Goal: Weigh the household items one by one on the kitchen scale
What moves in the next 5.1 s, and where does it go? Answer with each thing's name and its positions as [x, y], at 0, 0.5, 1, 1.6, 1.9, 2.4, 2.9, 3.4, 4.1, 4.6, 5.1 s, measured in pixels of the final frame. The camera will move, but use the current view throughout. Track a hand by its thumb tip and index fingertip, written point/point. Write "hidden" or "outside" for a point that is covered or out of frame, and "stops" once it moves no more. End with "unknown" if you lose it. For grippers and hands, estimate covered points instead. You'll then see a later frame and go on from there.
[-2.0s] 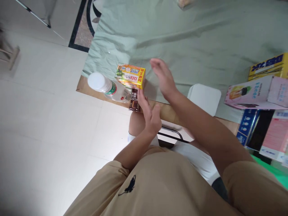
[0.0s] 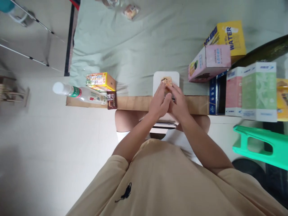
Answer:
clear-wrapped snack cake: [167, 82] [165, 85] [165, 85] [165, 85] [166, 84] [132, 75] [91, 80] [93, 76] stops
light green and white box: [260, 92] [260, 92] [260, 92] [260, 92] [260, 92] [260, 92] [260, 92] [260, 92] [260, 92] [286, 86] [209, 80]
left hand: [170, 92]/[166, 82] [145, 96]/[143, 103] [149, 100]/[148, 104] [159, 96]/[158, 90] [168, 94]/[166, 85] [136, 95]/[135, 75] [92, 87]/[87, 74] [136, 109]/[131, 93] [252, 123]/[252, 96] [275, 148]/[272, 106] [204, 145]/[201, 107]
right hand: [164, 95]/[165, 86] [188, 99]/[185, 98] [190, 100]/[185, 100] [174, 97]/[174, 92] [164, 94]/[164, 86] [136, 76]/[133, 80] [88, 67]/[91, 77] [166, 104]/[160, 109] [272, 124]/[286, 113] unknown

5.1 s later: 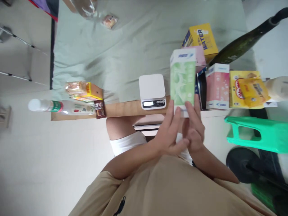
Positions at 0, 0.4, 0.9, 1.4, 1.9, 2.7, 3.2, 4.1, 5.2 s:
light green and white box: [183, 81] [153, 81] [150, 84] [150, 84] [150, 84] [150, 84] [130, 83] [104, 95] [105, 94]
left hand: [188, 144]/[179, 108] [159, 113]/[151, 93] [142, 108]/[144, 103] [137, 106]/[134, 112] [138, 107]/[135, 112] [152, 102]/[147, 92] [137, 108]/[133, 96] [107, 120]/[105, 110] [223, 116]/[213, 97]
right hand: [182, 124]/[179, 101] [156, 106]/[155, 92] [163, 106]/[160, 99] [176, 102]/[173, 107] [175, 103]/[173, 108] [154, 102]/[154, 90] [127, 108]/[128, 96] [106, 113]/[106, 108] [221, 117]/[231, 102]

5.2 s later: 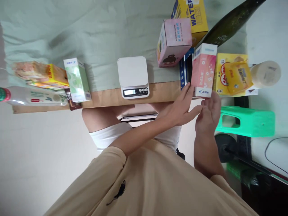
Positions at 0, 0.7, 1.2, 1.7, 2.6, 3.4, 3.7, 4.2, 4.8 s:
slim pink and white box: [204, 71] [209, 70] [139, 64] [134, 70] [134, 71] [134, 71] [134, 71] [134, 71] [131, 70]
left hand: [202, 106]/[196, 86] [206, 121]/[200, 85] [144, 103]/[130, 76] [136, 99]/[127, 79] [113, 99]/[109, 109] [118, 100]/[115, 109] [118, 101]/[114, 109] [109, 104]/[110, 113] [131, 100]/[130, 82]
right hand: [201, 107]/[212, 91] [193, 116]/[212, 93] [141, 99]/[148, 78] [135, 101]/[141, 80] [158, 96]/[159, 102] [155, 96]/[158, 103] [156, 95]/[157, 102] [153, 101]/[153, 96] [128, 100]/[134, 80]

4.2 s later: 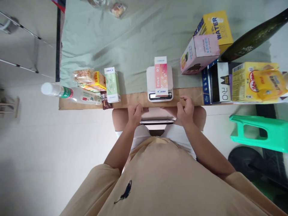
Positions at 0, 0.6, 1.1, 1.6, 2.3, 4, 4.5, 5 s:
slim pink and white box: [161, 76] [160, 75] [112, 82] [109, 84] stops
black and silver R&O box: [223, 82] [223, 82] [223, 82] [223, 82] [223, 82] [222, 83] [215, 89] [165, 78]
left hand: [139, 103]/[139, 112] [162, 100]/[160, 85] [114, 107]/[112, 93] [107, 105]/[107, 94] [111, 117]/[107, 103] [222, 113]/[215, 94] [211, 132]/[204, 103] [173, 103]/[162, 86]
right hand: [178, 102]/[179, 98] [157, 101]/[163, 83] [114, 109]/[117, 90] [112, 110]/[112, 93] [139, 112]/[138, 102] [213, 104]/[221, 91] [201, 118]/[213, 104] [168, 97]/[169, 83]

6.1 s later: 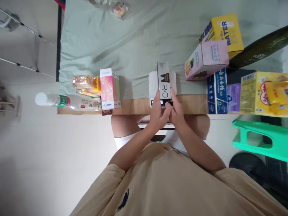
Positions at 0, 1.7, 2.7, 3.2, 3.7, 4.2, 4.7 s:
black and silver R&O box: [164, 81] [164, 83] [164, 83] [149, 80] [104, 89] stops
right hand: [166, 103]/[169, 88] [156, 139]/[149, 127] unknown

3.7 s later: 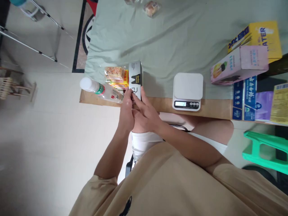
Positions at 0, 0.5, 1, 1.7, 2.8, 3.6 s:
blue toothpaste box: [248, 98] [248, 98] [248, 98] [253, 92] [238, 109] [195, 82]
left hand: [125, 102]/[131, 88] [128, 105]/[124, 85] [187, 129]/[191, 109] [250, 121]/[243, 107] [226, 172]/[221, 137] [194, 120]/[185, 100]
right hand: [129, 110]/[128, 93] [132, 109]/[128, 95] [214, 117]/[210, 110] [241, 123]/[246, 119] [213, 154]/[227, 135] [191, 120]/[199, 102]

